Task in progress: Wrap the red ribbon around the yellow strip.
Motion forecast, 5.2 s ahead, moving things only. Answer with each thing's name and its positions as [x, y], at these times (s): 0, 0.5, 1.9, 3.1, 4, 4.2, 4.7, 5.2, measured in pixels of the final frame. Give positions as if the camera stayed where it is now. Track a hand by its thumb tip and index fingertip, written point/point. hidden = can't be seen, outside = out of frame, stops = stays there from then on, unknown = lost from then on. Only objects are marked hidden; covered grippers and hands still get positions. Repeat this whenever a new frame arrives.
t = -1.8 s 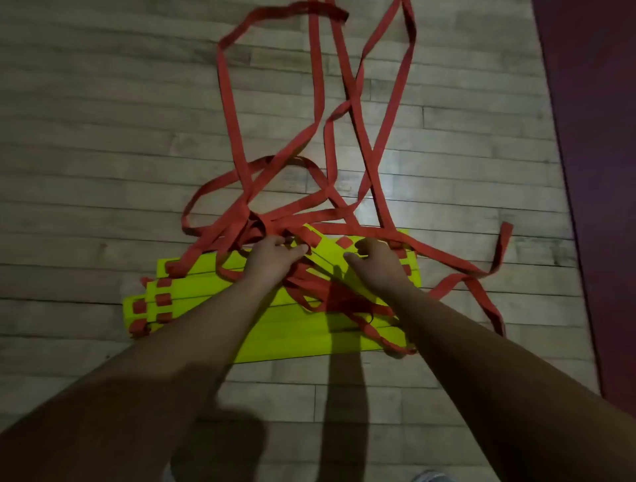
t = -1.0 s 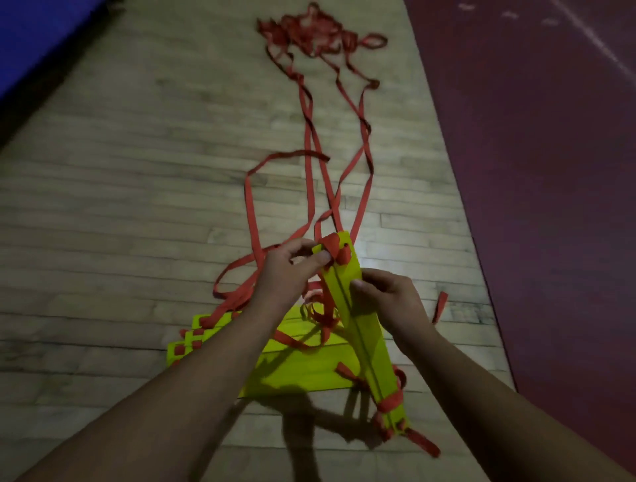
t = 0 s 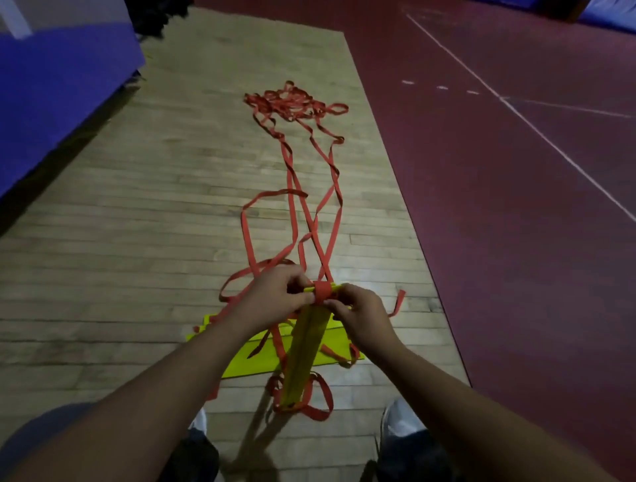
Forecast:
yellow plastic strip: [304, 343] [302, 349] [341, 320] [324, 277] [355, 309] [352, 311] [350, 308] [325, 263]
red ribbon: [320, 292] [313, 305] [294, 294] [283, 302] [290, 271] [285, 276] [290, 234] [289, 232]
left hand: [313, 297]/[305, 294] [308, 307]/[319, 296] [291, 250]/[302, 253] [312, 245]/[306, 256] [317, 228]/[312, 243] [310, 222]/[309, 239] [289, 212]/[295, 234] [299, 216]/[300, 237]
right hand: [326, 301]/[324, 300] [325, 306]/[324, 308] [311, 304]/[318, 272] [316, 280]/[304, 263] [326, 273]/[319, 270] [317, 278]/[314, 258] [325, 274]/[323, 271] [326, 277]/[314, 261]

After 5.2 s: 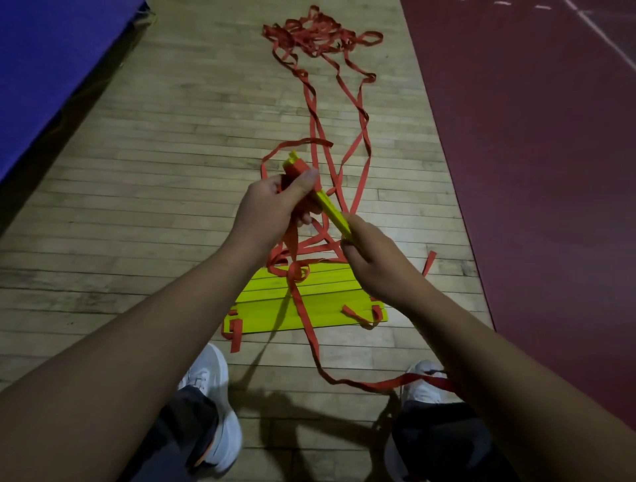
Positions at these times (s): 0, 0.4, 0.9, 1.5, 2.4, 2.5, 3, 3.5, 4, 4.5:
yellow plastic strip: [343, 227] [370, 270] [357, 243] [360, 267] [368, 251] [368, 249] [336, 245] [347, 264] [356, 258] [350, 263]
red ribbon: [301, 189] [290, 177] [296, 176] [284, 154] [352, 217] [359, 241] [323, 248] [344, 263] [308, 255] [312, 259]
left hand: [312, 169]/[314, 195] [284, 169]/[300, 178] [312, 181]/[305, 193] [291, 163]/[295, 170] [343, 250]/[341, 243] [358, 272]/[349, 258] [332, 247]/[332, 239] [330, 267]/[334, 261] [298, 265]/[310, 245] [297, 260]/[313, 232]
right hand: [344, 243]/[331, 224] [345, 241]/[351, 247] [350, 241]/[352, 245] [340, 254]/[334, 233] [366, 217]/[368, 213] [378, 208]/[378, 208] [392, 231]/[406, 222] [364, 263]/[360, 261] [366, 264]/[359, 258] [349, 264]/[355, 263]

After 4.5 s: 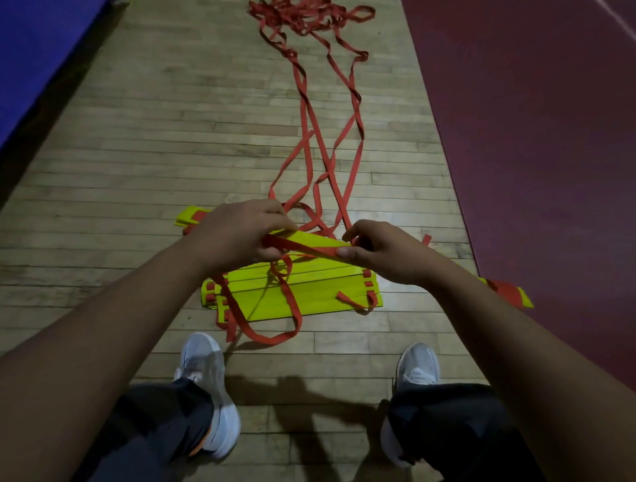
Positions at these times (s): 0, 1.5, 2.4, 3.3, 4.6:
yellow plastic strip: [338, 249] [351, 254] [357, 278] [382, 279] [387, 272]
red ribbon: [298, 246] [293, 227] [301, 201] [297, 218] [299, 218]
left hand: [283, 248]/[299, 219] [251, 205]/[231, 196] [267, 174]/[263, 172] [274, 200]/[250, 191] [280, 195]/[279, 203]
right hand: [336, 251]/[343, 250] [353, 252]/[369, 256] [339, 253]/[339, 257] [348, 245]/[352, 262] [354, 241]/[357, 256]

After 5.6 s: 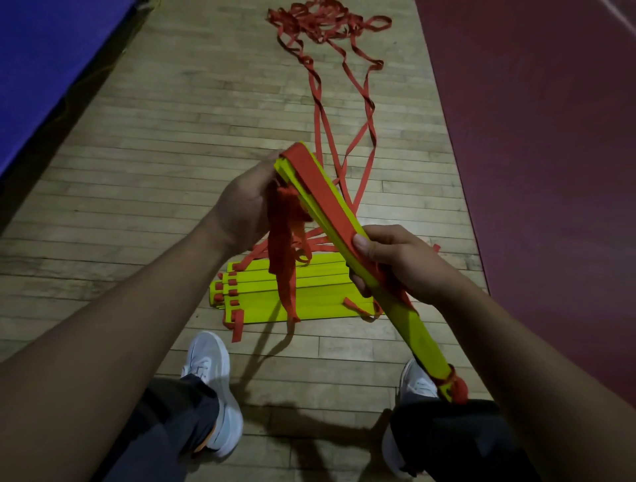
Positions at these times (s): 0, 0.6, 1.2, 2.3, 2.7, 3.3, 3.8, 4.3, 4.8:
yellow plastic strip: [370, 273] [370, 275] [367, 260] [366, 259] [375, 274] [372, 249] [377, 253] [381, 264] [375, 263]
red ribbon: [313, 184] [321, 181] [295, 221] [301, 172] [325, 164] [315, 170] [319, 166] [322, 166] [335, 161]
left hand: [288, 150]/[321, 177] [311, 152]/[313, 174] [319, 172]/[316, 188] [321, 169]/[321, 192] [312, 164]/[322, 169] [333, 173]/[327, 193] [329, 174]/[333, 183] [317, 173]/[325, 174] [315, 172]/[315, 185]
right hand: [351, 237]/[346, 259] [349, 226]/[339, 229] [338, 238]/[334, 213] [336, 230]/[354, 237] [346, 217]/[358, 234] [345, 224]/[353, 228] [345, 233]/[350, 224] [347, 223]/[348, 219] [351, 215]/[372, 220]

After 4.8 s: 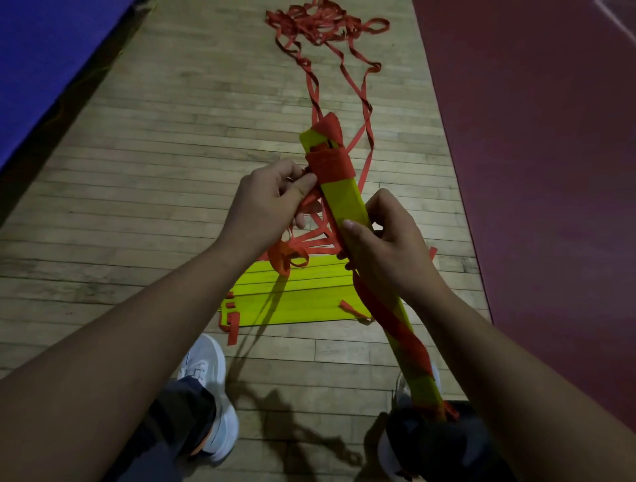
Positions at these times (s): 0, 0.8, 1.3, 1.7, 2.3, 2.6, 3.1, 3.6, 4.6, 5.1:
yellow plastic strip: [370, 268] [359, 253] [372, 270] [342, 260] [375, 266] [359, 246] [347, 248] [356, 233] [355, 238] [346, 227]
red ribbon: [330, 165] [306, 147] [316, 163] [314, 149] [317, 147] [305, 139] [307, 124] [300, 138] [313, 125] [291, 121]
left hand: [310, 176]/[310, 188] [308, 165]/[313, 166] [341, 190]/[327, 208] [316, 172]/[317, 183] [337, 185]/[324, 201] [319, 171]/[321, 180] [296, 152]/[307, 162] [330, 171]/[319, 185] [312, 165]/[309, 185] [308, 164]/[314, 179]
right hand: [346, 220]/[367, 225] [338, 221]/[340, 227] [346, 229]/[353, 231] [336, 220]/[331, 230] [346, 226]/[352, 229] [331, 224]/[351, 224] [328, 219]/[334, 224] [341, 230]/[346, 228] [347, 220]/[356, 228] [334, 216]/[348, 228]

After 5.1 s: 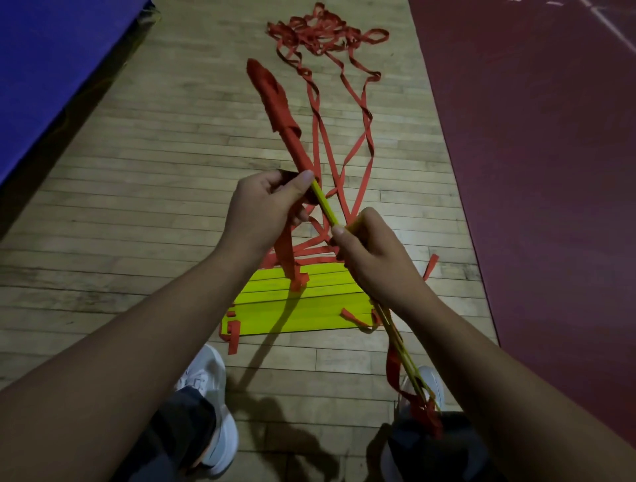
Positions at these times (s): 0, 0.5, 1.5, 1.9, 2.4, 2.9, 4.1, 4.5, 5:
yellow plastic strip: [344, 238] [350, 247] [336, 250] [313, 229] [318, 222] [338, 225] [337, 227] [341, 229] [339, 221]
red ribbon: [288, 134] [304, 129] [294, 141] [294, 134] [280, 126] [287, 126] [291, 117] [283, 120] [319, 100]
left hand: [306, 175]/[312, 190] [297, 170]/[300, 194] [300, 176]/[310, 189] [291, 169]/[299, 185] [281, 162]/[289, 176] [289, 164]/[294, 187] [294, 161]/[301, 186] [317, 173]/[314, 194] [302, 162]/[317, 169]
right hand: [331, 227]/[346, 239] [339, 236]/[351, 242] [346, 227]/[347, 230] [336, 239]/[339, 253] [332, 230]/[348, 245] [346, 230]/[352, 233] [328, 234]/[331, 237] [331, 233]/[346, 246] [343, 232]/[342, 235]

